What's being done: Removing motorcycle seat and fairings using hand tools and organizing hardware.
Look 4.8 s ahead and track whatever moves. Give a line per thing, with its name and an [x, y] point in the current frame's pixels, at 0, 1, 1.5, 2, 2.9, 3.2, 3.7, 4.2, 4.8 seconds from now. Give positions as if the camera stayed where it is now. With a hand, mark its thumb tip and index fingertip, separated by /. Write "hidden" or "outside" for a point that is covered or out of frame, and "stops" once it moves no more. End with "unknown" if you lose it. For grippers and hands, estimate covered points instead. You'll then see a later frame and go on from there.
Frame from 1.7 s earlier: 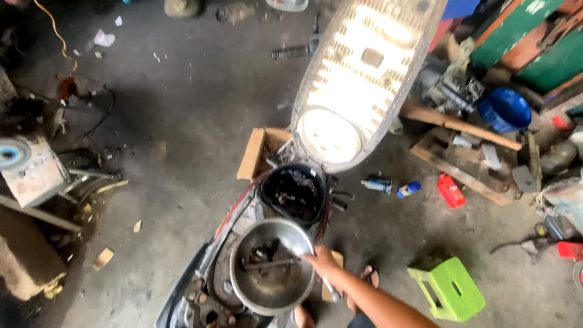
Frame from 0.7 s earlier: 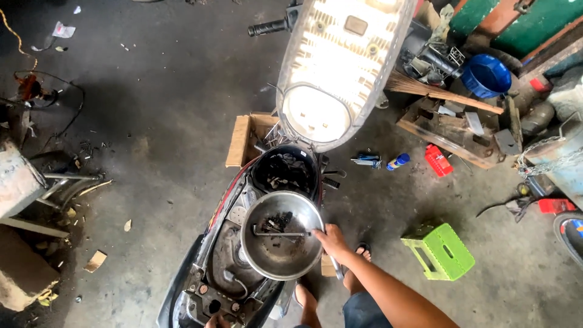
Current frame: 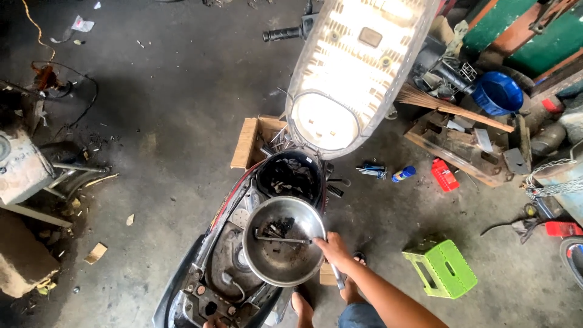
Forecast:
stainless steel bowl: [284, 241] [283, 241] [282, 240] [283, 258] [258, 245] [256, 247] stops
long grey-handled screwdriver: [332, 265] [335, 268] [331, 267] [336, 273] [319, 260] [324, 262] [365, 267] [389, 270] [396, 289]
L-shaped socket wrench: [281, 240] [281, 240] [281, 240] [281, 240] [281, 240] [281, 240] [281, 240] [276, 250] [266, 259]
right hand: [315, 238]/[322, 245] [314, 241]/[316, 245] [312, 241]/[319, 247] [316, 250]/[317, 247] [297, 239]/[303, 243] [299, 239]/[307, 247] [348, 254]/[354, 264] [378, 268]/[385, 275] [386, 284]/[389, 291]

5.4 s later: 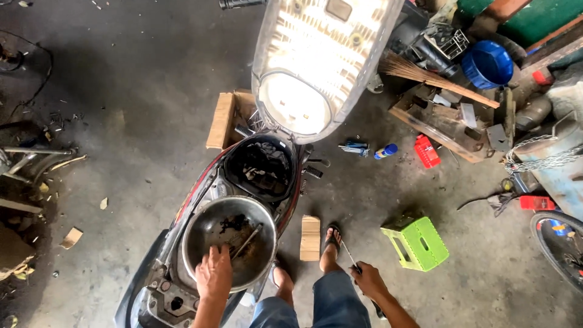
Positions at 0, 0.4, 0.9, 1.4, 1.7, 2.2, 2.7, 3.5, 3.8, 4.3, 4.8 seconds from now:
stainless steel bowl: [230, 243] [230, 243] [230, 243] [230, 243] [230, 243] [201, 260] [174, 286] [147, 306] stops
long grey-handled screwdriver: [359, 272] [337, 262] [326, 263] [328, 264] [309, 252] [273, 241] [264, 245] [304, 245] [314, 249] [316, 245] [302, 260]
L-shaped socket wrench: [245, 242] [241, 244] [225, 250] [154, 297] stops
left hand: [224, 261]/[224, 248] [244, 280]/[235, 261] [237, 274]/[234, 268] [218, 236]/[220, 224] [198, 244]/[189, 225] [184, 291]/[179, 299] [175, 322]/[151, 319] [195, 274]/[193, 269] [183, 268]/[188, 261] [185, 273]/[184, 269] [186, 279]/[186, 281]
right hand: [350, 268]/[354, 274] [326, 259]/[330, 262] [313, 258]/[314, 262] [315, 258]/[318, 265] [294, 248]/[295, 250] [258, 243]/[258, 239] [247, 251]/[251, 244] [290, 243]/[291, 249] [301, 241]/[299, 245] [312, 252]/[310, 254] [310, 279]/[306, 264]

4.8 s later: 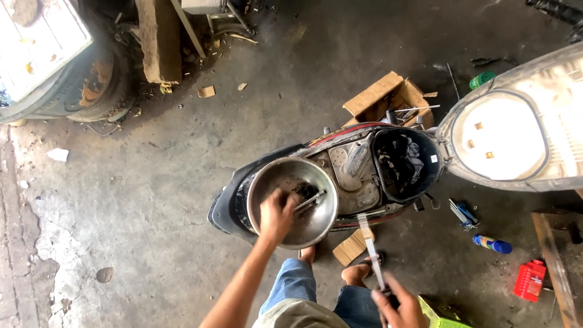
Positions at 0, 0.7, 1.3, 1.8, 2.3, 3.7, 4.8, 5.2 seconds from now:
long grey-handled screwdriver: [378, 272] [368, 276] [421, 258] [422, 227] [414, 220] [408, 216] [410, 209] [414, 215]
small screw: hidden [336, 226] [384, 226] [375, 215] [372, 214] [377, 212] stops
left hand: [296, 198]/[291, 198] [329, 222]/[336, 224] [382, 227]/[386, 227] [372, 216]/[376, 215] [367, 215]/[371, 215] [371, 213]/[371, 211] [375, 209]/[376, 203] [372, 208]/[373, 202]
right hand: [374, 292]/[378, 277] [377, 307]/[378, 279] [433, 282]/[432, 261] [436, 237]/[429, 225] [429, 234]/[417, 218] [418, 224]/[412, 214] [421, 215]/[414, 202] [433, 226]/[418, 210]

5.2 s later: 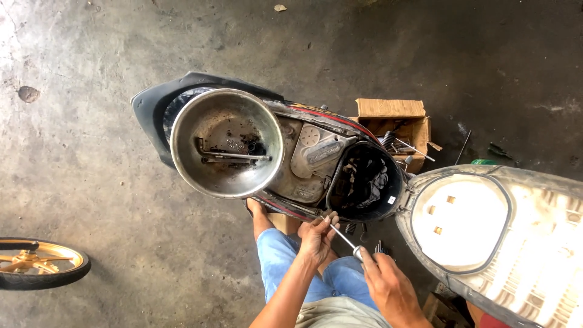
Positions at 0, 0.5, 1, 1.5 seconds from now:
left hand: [326, 217]/[331, 213] [325, 214]/[329, 212] [331, 222]/[337, 225] [327, 226]/[335, 227]

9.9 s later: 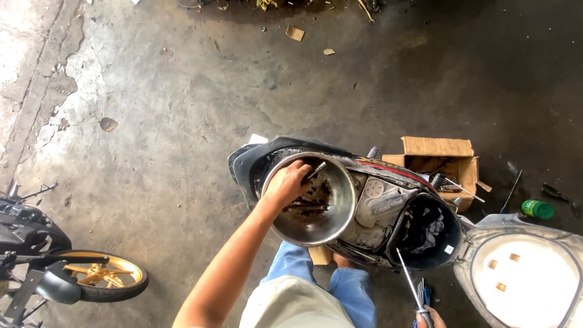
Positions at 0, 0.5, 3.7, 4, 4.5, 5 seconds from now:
long grey-handled screwdriver: [414, 293] [410, 290] [395, 312] [431, 283] [462, 226] [463, 207]
L-shaped socket wrench: [312, 174] [316, 175] [314, 192] stops
small screw: hidden hidden [385, 256] [406, 228] [411, 197] [405, 194]
left hand: [306, 185]/[310, 169] [300, 181]/[303, 175] [383, 253]/[385, 255] [404, 224]/[409, 230] [409, 195]/[409, 192] [405, 193]/[403, 189]
right hand: [416, 310]/[422, 303] [416, 308]/[421, 301] outside/[409, 325] [430, 303]/[442, 291] [466, 237]/[470, 225] [466, 213]/[466, 206]

